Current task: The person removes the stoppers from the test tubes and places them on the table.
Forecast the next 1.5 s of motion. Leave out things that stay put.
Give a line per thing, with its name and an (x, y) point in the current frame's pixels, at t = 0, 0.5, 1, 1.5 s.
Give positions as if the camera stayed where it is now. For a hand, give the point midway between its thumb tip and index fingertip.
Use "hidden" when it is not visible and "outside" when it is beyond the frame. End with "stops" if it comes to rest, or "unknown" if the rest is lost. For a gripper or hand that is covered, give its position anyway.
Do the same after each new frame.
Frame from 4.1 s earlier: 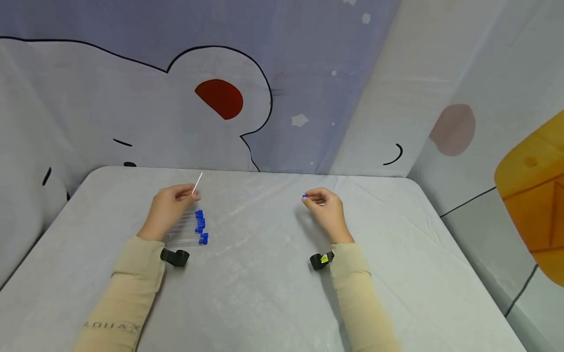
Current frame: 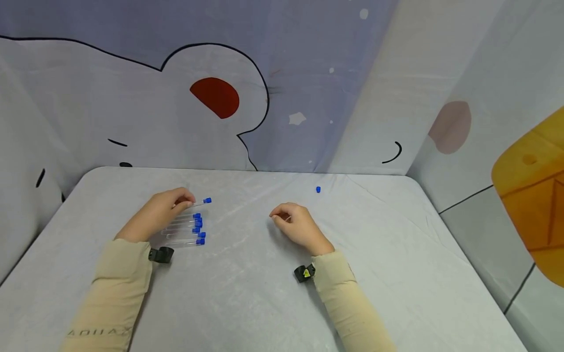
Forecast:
clear test tube: (191, 204) (216, 212) (228, 220) (233, 226)
blue stopper: (207, 200) (232, 209) (246, 218) (252, 225)
left hand: (194, 203) (216, 212) (229, 220) (235, 224)
right hand: (269, 216) (264, 217) (254, 221) (251, 227)

